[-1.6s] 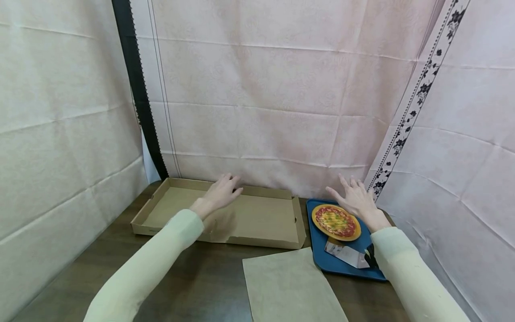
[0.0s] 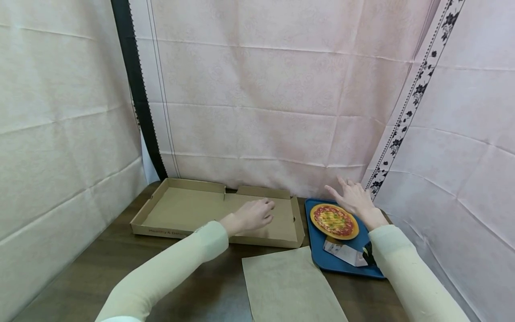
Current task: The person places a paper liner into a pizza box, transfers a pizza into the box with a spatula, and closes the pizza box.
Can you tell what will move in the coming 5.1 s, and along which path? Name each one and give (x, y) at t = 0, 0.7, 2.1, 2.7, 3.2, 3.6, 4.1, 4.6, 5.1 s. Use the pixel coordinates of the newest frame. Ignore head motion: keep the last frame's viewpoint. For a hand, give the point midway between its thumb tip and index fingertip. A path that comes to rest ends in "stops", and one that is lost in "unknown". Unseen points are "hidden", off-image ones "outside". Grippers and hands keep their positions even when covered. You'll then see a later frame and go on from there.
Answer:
brown paper liner: (291, 287) (291, 287) (292, 286) (295, 286) (292, 283) (286, 276) (281, 263) (279, 245) (269, 224)
left hand: (271, 214) (280, 233) (279, 261) (284, 258) (274, 247) (271, 237) (267, 224) (261, 211) (250, 197)

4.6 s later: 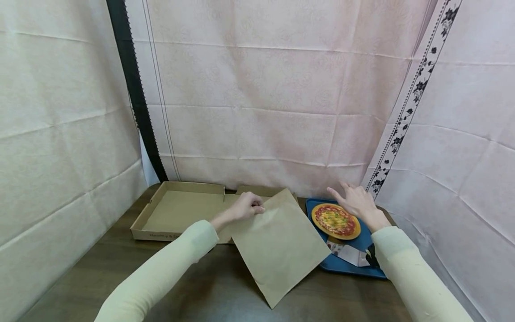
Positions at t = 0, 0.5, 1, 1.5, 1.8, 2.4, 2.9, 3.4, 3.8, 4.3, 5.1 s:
brown paper liner: (279, 246) (269, 225) (252, 207) (234, 200) (227, 198) (214, 195) (204, 195) (194, 197) (190, 197) (186, 199) (183, 200)
left hand: (261, 212) (249, 198) (226, 190) (208, 187) (201, 185) (188, 184) (178, 184) (168, 185) (165, 187) (160, 189) (157, 190)

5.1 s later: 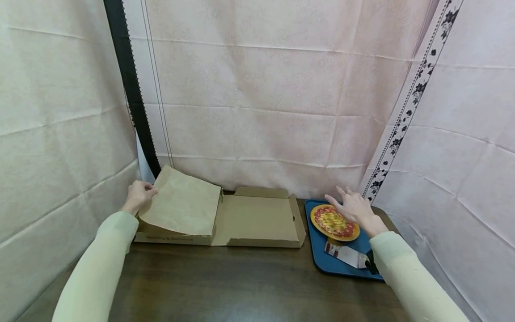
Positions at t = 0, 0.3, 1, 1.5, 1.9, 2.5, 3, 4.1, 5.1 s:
brown paper liner: (181, 201) (179, 204) (182, 207) (184, 212) stops
left hand: (154, 191) (153, 194) (158, 198) (156, 200) (158, 201) (185, 211) (190, 220) (204, 220) (212, 233)

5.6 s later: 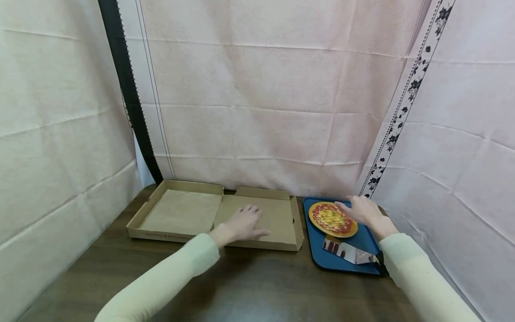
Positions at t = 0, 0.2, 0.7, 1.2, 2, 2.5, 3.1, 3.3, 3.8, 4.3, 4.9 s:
metal spatula with black handle: (360, 255) (360, 255) (360, 255) (360, 255) (360, 255) (367, 256) (373, 255) (382, 253) (395, 246) (390, 244) (384, 242)
left hand: (264, 222) (288, 228) (309, 234) (313, 240) (313, 243) unknown
right hand: (338, 201) (338, 200) (337, 198) (338, 199) (353, 225) (374, 257) (382, 259) (393, 257) (406, 254) (395, 252) (386, 250)

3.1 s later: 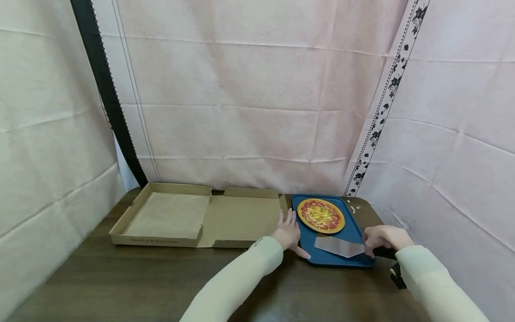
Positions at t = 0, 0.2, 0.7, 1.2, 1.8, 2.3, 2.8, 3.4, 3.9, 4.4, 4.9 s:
metal spatula with black handle: (360, 249) (369, 246) (380, 239) (376, 237) (371, 236) (369, 238) (368, 236) (369, 236) (367, 238) (353, 238) (350, 239)
right hand: (368, 252) (379, 249) (391, 246) (380, 244) (372, 243) (371, 243) (369, 242) (370, 242) (369, 243) (353, 241) (349, 244)

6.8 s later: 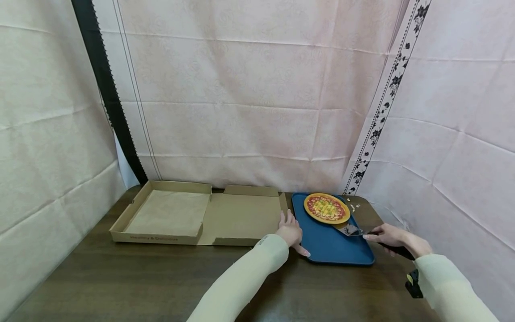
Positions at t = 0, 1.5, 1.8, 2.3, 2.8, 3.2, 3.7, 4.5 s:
metal spatula with black handle: (363, 233) (356, 231) (355, 230) (353, 229) (352, 229) (350, 228) (349, 227) (346, 226)
right hand: (364, 238) (358, 237) (355, 236) (353, 234) (351, 233) (351, 233) (350, 234) (347, 232)

